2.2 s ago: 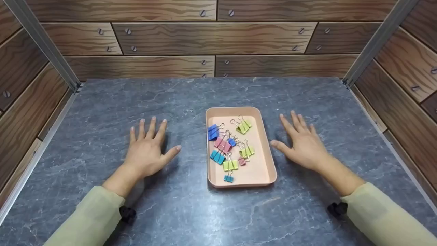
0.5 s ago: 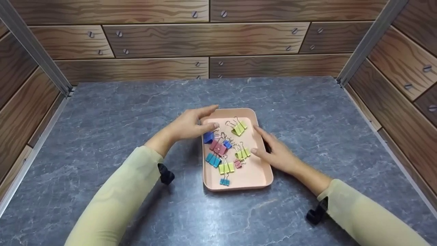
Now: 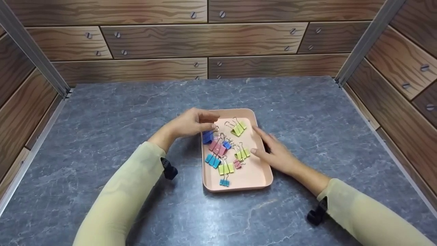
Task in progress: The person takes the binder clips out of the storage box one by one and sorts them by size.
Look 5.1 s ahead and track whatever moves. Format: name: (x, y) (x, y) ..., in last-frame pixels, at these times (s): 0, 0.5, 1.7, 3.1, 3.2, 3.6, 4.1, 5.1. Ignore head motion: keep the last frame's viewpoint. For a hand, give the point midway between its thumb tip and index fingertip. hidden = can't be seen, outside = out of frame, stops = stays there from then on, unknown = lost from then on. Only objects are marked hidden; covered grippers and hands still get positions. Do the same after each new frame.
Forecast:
large blue binder clip: (208, 137) (208, 137) (210, 133) (182, 124) (182, 125) (183, 127) stops
left hand: (225, 125) (224, 129) (223, 125) (189, 113) (189, 115) stops

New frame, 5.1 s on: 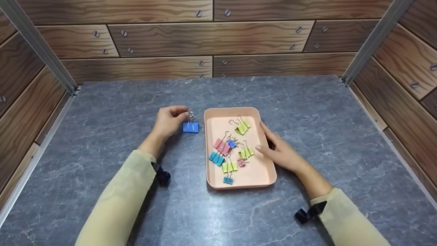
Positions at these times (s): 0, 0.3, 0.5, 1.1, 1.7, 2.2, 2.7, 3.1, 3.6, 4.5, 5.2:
large pink binder clip: (222, 146) (222, 146) (222, 146) (222, 146) (222, 146) (222, 146) (223, 147) (224, 146) (223, 141) (196, 108) (172, 109)
left hand: (195, 115) (194, 109) (202, 109) (227, 125) (235, 134) (236, 136) (235, 136) (235, 136) (236, 129) (205, 97) (179, 97)

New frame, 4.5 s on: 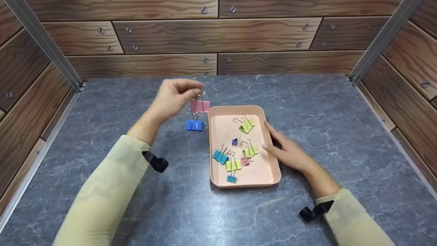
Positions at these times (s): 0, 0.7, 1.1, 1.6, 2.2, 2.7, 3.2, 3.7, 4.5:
large pink binder clip: (200, 106) (175, 106) (174, 112) (174, 119) (176, 121) (177, 124) stops
left hand: (209, 94) (183, 94) (180, 101) (180, 108) (182, 111) (183, 113) (183, 115) (181, 106) (226, 103)

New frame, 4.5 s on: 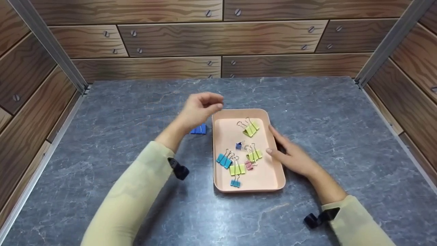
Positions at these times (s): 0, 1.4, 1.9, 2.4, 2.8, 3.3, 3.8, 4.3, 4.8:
large lime-green binder clip: (251, 128) (251, 128) (251, 129) (250, 129) (244, 124) (228, 111) (195, 104) (173, 107) (165, 112)
left hand: (230, 107) (254, 124) (254, 127) (254, 126) (250, 118) (233, 105) (201, 98) (179, 101) (171, 106)

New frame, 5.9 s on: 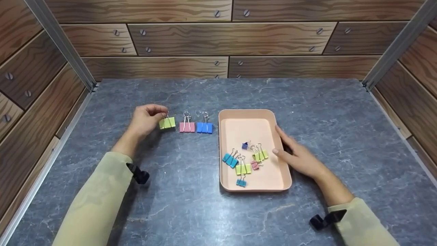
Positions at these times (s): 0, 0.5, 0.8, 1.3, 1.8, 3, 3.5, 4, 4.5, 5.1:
left hand: (174, 116) (176, 120) (176, 121) (176, 122) (173, 115) (231, 133) (239, 143) (242, 151) stops

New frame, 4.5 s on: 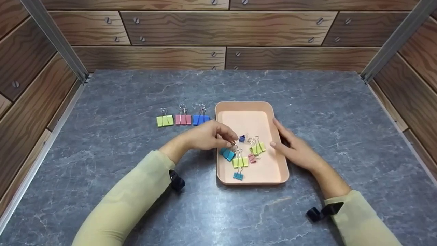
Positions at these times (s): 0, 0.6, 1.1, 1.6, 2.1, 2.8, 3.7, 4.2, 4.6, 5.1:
medium teal binder clip: (227, 154) (228, 154) (227, 154) (228, 151) (227, 133) (211, 122) (199, 129) (198, 131) (198, 135) (199, 137)
left hand: (240, 146) (240, 146) (241, 146) (241, 143) (237, 125) (219, 113) (207, 120) (206, 123) (206, 127) (207, 129)

